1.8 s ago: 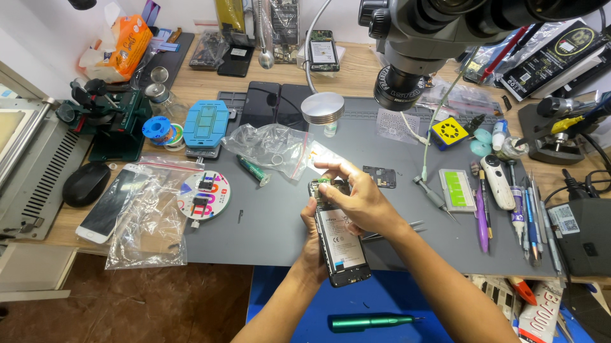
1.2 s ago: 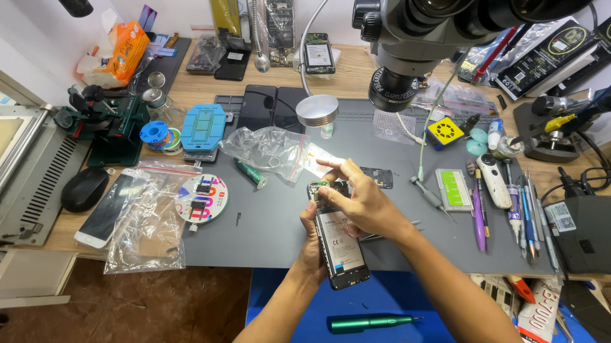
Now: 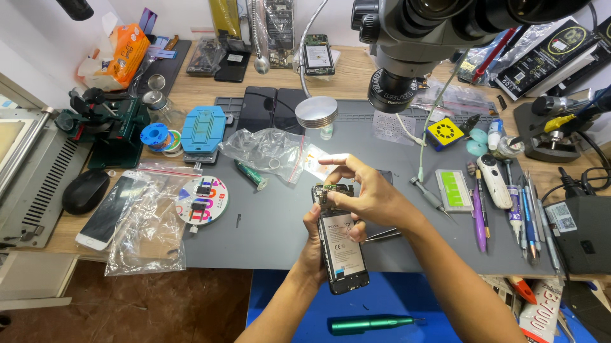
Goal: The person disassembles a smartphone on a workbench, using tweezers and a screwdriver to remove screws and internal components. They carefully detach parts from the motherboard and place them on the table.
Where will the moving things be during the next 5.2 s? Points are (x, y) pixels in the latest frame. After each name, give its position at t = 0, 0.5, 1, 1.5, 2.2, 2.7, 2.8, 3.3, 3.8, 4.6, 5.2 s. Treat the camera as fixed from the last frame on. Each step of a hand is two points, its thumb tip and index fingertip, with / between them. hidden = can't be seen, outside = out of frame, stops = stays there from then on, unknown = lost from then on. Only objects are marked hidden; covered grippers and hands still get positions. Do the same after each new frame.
opened smartphone with exposed battery and motherboard: (341, 239) (343, 239) (343, 240) (343, 239) (343, 238) (345, 240) (345, 240) (346, 241) (325, 230) (315, 225) (314, 226)
left hand: (313, 196)/(355, 208) (315, 198)/(355, 211) (320, 200)/(358, 215) (318, 195)/(358, 210) (317, 198)/(356, 212) (320, 197)/(358, 212) (322, 197)/(359, 213) (328, 204)/(359, 210) (294, 197)/(334, 192) (285, 192)/(326, 187) (281, 195)/(327, 187)
right hand: (333, 202)/(319, 161) (333, 202)/(321, 167) (337, 202)/(320, 164) (336, 200)/(328, 181) (336, 192)/(330, 191) (339, 196)/(331, 187) (340, 194)/(330, 190) (340, 195)/(336, 199) (367, 161)/(370, 163) (387, 159)/(389, 161) (375, 166)/(376, 170)

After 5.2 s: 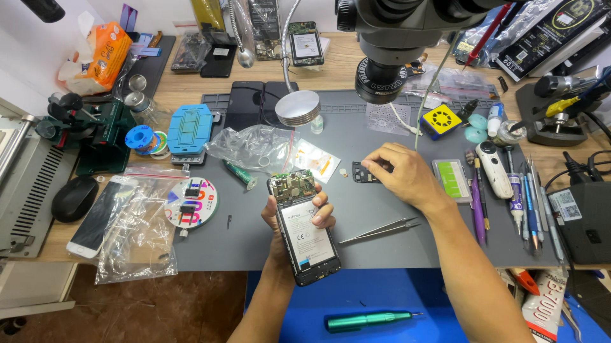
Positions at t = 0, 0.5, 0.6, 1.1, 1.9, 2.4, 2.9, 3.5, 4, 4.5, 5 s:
opened smartphone with exposed battery and motherboard: (304, 227) (304, 227) (305, 227) (304, 226) (285, 215) (286, 215) (286, 217) (295, 226) (291, 226) (296, 215) (318, 182)
black plastic motherboard cover: (368, 172) (368, 172) (368, 172) (368, 172) (371, 172) (387, 155) (370, 150) (370, 150) (370, 150) (370, 150) hidden
left hand: (267, 196)/(316, 185) (271, 195)/(318, 186) (271, 196)/(318, 186) (271, 194)/(316, 186) (250, 186)/(290, 177) (251, 185)/(291, 178) (251, 189)/(295, 177) (260, 199)/(311, 181) (253, 193)/(311, 187) (260, 181)/(309, 175) (293, 147)/(335, 145)
right hand: (365, 161)/(367, 165) (364, 161)/(366, 166) (364, 161)/(366, 165) (372, 154)/(373, 159) (365, 185)/(367, 164) (388, 146)/(386, 142) (390, 141)/(385, 135) (308, 173)/(308, 169) (304, 184)/(310, 176) (316, 164)/(310, 160) (345, 147)/(335, 139)

